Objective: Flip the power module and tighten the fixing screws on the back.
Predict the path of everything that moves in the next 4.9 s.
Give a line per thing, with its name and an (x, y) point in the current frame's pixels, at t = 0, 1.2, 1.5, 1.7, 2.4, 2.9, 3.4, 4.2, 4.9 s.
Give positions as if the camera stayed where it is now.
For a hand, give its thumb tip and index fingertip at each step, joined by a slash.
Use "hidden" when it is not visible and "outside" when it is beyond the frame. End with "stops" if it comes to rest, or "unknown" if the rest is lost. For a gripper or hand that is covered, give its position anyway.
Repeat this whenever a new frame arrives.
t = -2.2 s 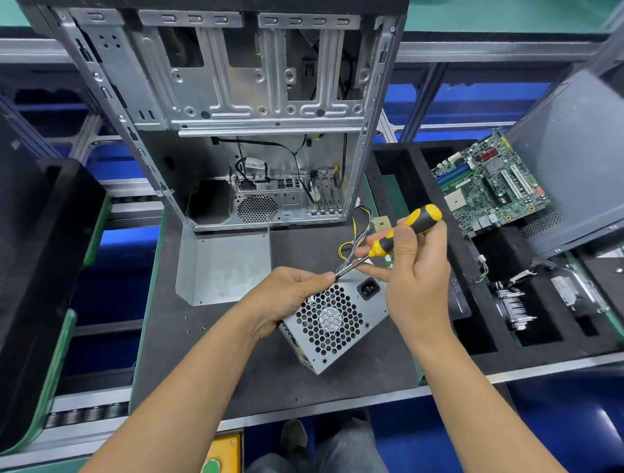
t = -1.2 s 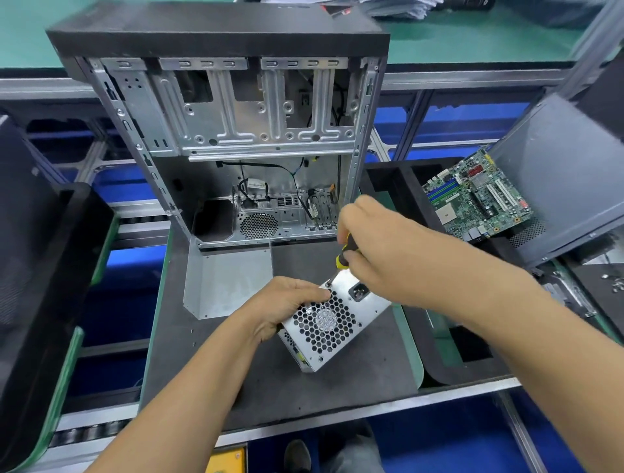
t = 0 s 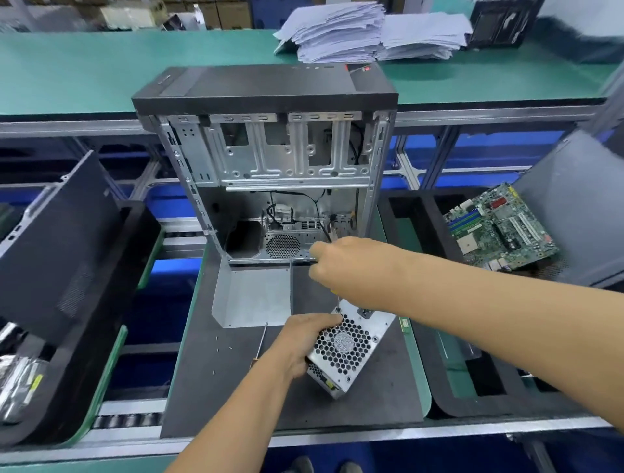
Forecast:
silver power supply module: (349, 343) (355, 347) (354, 347) (351, 346) (356, 347) (358, 349) (355, 348) (349, 347) (346, 364)
yellow and black screwdriver: hidden hidden hidden (340, 306) (342, 304) (345, 305) (341, 311) (333, 308) (332, 291)
left hand: (343, 322)/(343, 324) (349, 326)/(345, 330) (348, 325)/(344, 328) (345, 326)/(342, 330) (350, 326)/(346, 329) (351, 328)/(351, 333) (349, 326)/(347, 332) (334, 317)/(340, 330) (292, 328)/(296, 328)
right hand: (346, 274)/(335, 277) (338, 282)/(337, 273) (343, 273)/(336, 275) (345, 282)/(351, 269) (349, 272)/(340, 273) (345, 276)/(347, 279) (342, 283)/(344, 276) (337, 288)/(353, 281) (315, 329)/(337, 327)

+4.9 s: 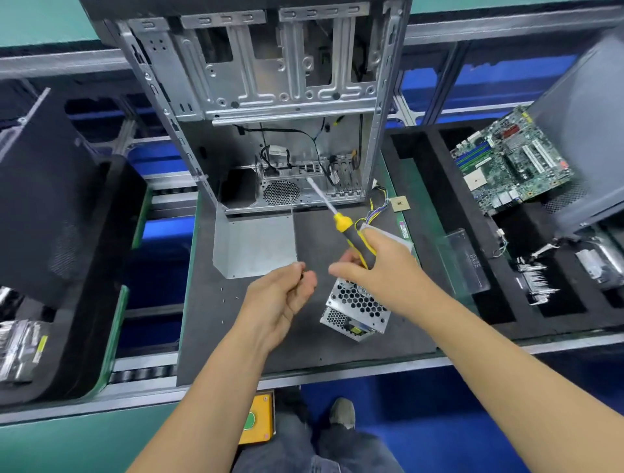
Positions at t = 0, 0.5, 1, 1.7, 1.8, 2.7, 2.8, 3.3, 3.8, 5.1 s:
silver power supply module: (363, 297) (361, 304) (370, 276) (366, 304) (364, 304) (370, 284) (371, 284) (371, 284) (367, 294) (350, 283)
yellow and black screwdriver: (343, 223) (318, 242) (324, 289) (307, 281) (312, 279) (383, 242) (387, 259) (385, 263) (350, 258) (316, 253)
left hand: (300, 269)/(305, 269) (318, 256)/(334, 260) (325, 295)/(332, 305) (331, 295)/(340, 300) (333, 296)/(340, 301) (333, 298)/(337, 309) (333, 298)/(337, 310) (335, 298)/(338, 308) (335, 298)/(338, 308) (330, 291)/(328, 298)
right hand: (327, 265)/(351, 261) (329, 257)/(346, 262) (343, 297)/(357, 298) (335, 284)/(340, 280) (332, 290)/(345, 280) (394, 227)/(396, 241) (397, 223)/(402, 251) (396, 227)/(403, 256) (335, 269)/(337, 250) (312, 244)/(309, 225)

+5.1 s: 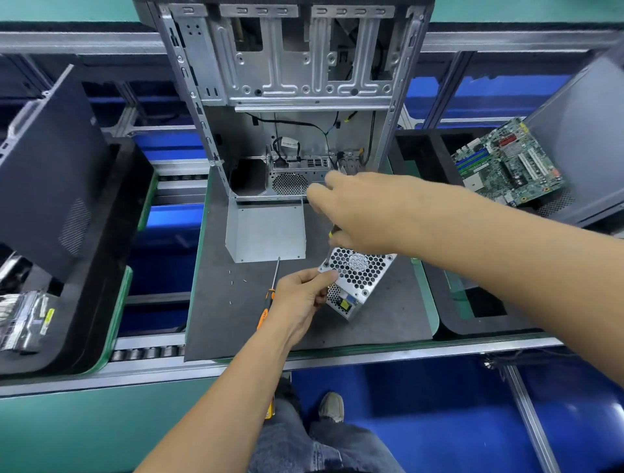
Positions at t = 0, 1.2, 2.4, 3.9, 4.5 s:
silver power supply module: (358, 268) (354, 247) stops
yellow and black screwdriver: (334, 233) (328, 199) (325, 202) (344, 160) (372, 207)
left hand: (339, 275)/(338, 280) (325, 246)/(324, 253) (324, 244)/(322, 249) (292, 255)/(304, 250) (303, 237)/(317, 233)
right hand: (332, 224)/(329, 207) (338, 189)/(327, 190) (322, 210)/(330, 189) (348, 153)/(349, 164) (380, 207)/(379, 209)

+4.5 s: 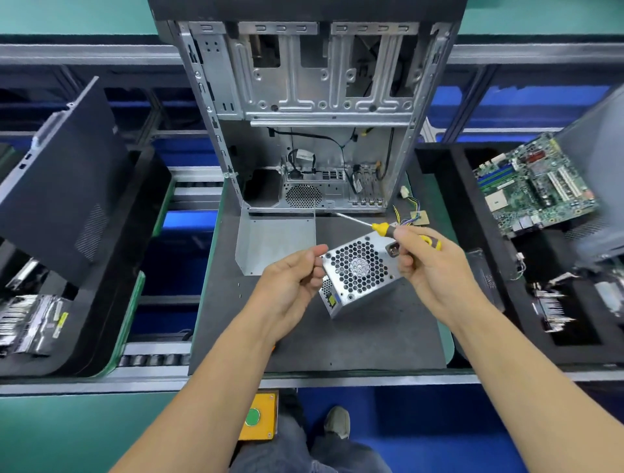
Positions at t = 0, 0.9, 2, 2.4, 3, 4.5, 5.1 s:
silver power supply module: (364, 269) (364, 269) (364, 269) (363, 266) (352, 266) (354, 279) (353, 283)
yellow and black screwdriver: (387, 230) (386, 252) (406, 255) (407, 263) (386, 253) (355, 268) (348, 269)
left hand: (314, 257)/(327, 254) (322, 263)/(324, 256) (313, 260)/(320, 277) (346, 295)/(344, 304) (348, 295)/(342, 302) (336, 270)/(323, 294) (339, 268)/(328, 300)
right hand: (395, 231)/(394, 232) (403, 230)/(403, 250) (401, 238)/(396, 254) (404, 246)/(403, 262) (362, 260)/(375, 269) (351, 257)/(360, 242) (345, 265)/(341, 263)

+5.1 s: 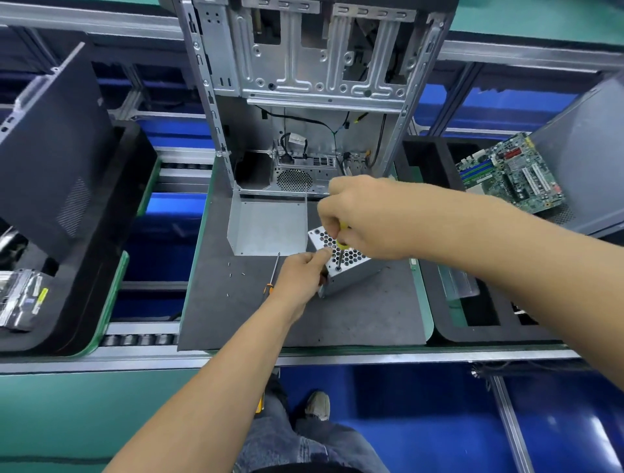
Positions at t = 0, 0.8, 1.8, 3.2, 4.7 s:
yellow and black screwdriver: (343, 241) (362, 242) (353, 248) (347, 247) (345, 251)
right hand: (341, 237)/(338, 235) (346, 228)/(388, 220) (343, 229)/(360, 220) (358, 231)/(361, 226) (365, 231)/(342, 223)

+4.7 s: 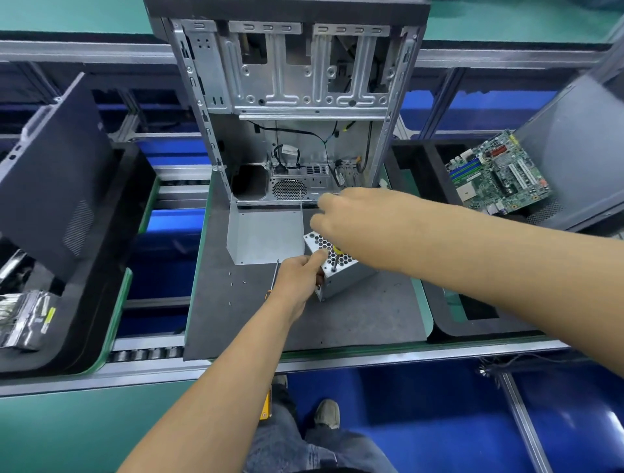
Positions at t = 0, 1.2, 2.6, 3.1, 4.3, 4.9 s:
silver power supply module: (338, 263) (354, 251) (354, 251) (354, 251) (354, 241) (354, 239)
yellow and black screwdriver: (338, 251) (384, 211) (388, 222) (403, 218) (416, 222) (394, 224)
left hand: (325, 252)/(315, 274) (285, 234)/(291, 226) (330, 229)/(333, 224) (345, 234)/(347, 224) (359, 265)/(363, 252) (359, 265)/(364, 254)
right hand: (355, 230)/(333, 225) (402, 219)/(392, 218) (407, 207)/(407, 222) (410, 200)/(409, 213) (414, 203)/(426, 216) (386, 201)/(396, 200)

